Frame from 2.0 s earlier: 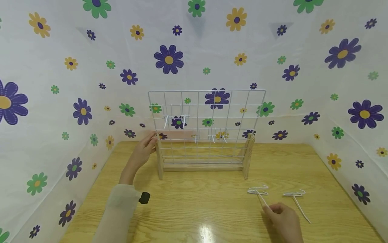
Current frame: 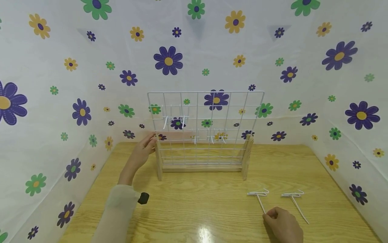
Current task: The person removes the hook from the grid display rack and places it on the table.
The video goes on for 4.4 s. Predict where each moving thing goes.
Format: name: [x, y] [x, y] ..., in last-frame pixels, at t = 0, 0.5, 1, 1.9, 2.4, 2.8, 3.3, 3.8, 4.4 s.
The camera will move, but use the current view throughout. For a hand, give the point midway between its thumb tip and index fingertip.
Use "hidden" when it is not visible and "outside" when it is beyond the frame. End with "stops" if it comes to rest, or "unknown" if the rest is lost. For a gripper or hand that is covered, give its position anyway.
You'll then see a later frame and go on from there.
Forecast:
right hand: [264, 214] [264, 212] [258, 196] [220, 155] [202, 139] [189, 133] [182, 128] [180, 125] [185, 120]

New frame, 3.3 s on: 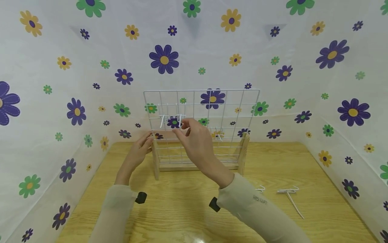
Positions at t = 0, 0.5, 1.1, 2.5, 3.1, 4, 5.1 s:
white wire display hook: [181, 117] [179, 117] [178, 115] [198, 115] [216, 123] [236, 143] [243, 164]
right hand: [178, 127] [177, 124] [181, 119] [208, 121] [228, 129] [248, 150] [253, 170]

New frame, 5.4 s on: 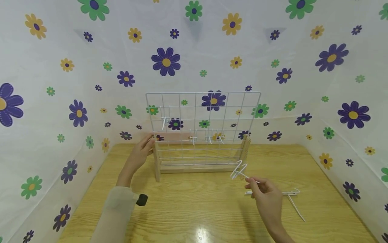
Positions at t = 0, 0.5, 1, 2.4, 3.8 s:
white wire display hook: [241, 173] [235, 183] [232, 190] [227, 195] [227, 197]
right hand: [249, 178] [242, 187] [236, 192] [233, 202] [231, 213]

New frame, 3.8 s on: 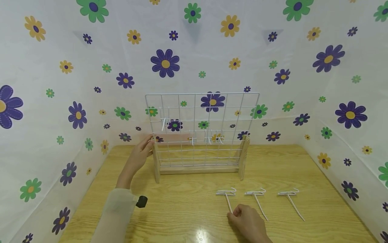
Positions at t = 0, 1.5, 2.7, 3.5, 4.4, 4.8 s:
right hand: [231, 213] [229, 205] [193, 149] [170, 136] [161, 129] [168, 127]

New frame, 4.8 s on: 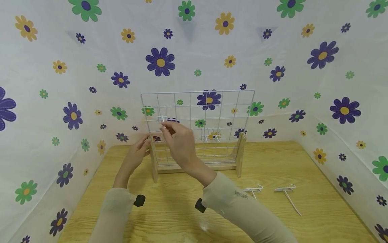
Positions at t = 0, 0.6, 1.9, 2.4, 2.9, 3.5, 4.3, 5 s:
white wire display hook: [162, 119] [164, 115] [193, 125] [209, 134] [214, 150] [214, 163] [208, 177] [202, 188]
right hand: [164, 126] [170, 121] [206, 134] [221, 145] [225, 160] [224, 172] [215, 185] [206, 192]

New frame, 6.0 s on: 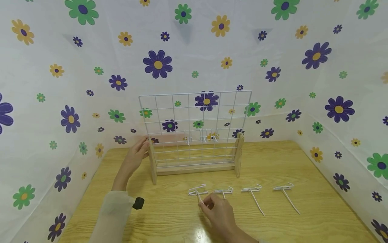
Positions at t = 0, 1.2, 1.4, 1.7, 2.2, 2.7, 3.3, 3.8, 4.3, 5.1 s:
right hand: [202, 202] [203, 216] [202, 217] [202, 218] [202, 219] [202, 219] [203, 215] [212, 184] [220, 152] [217, 141]

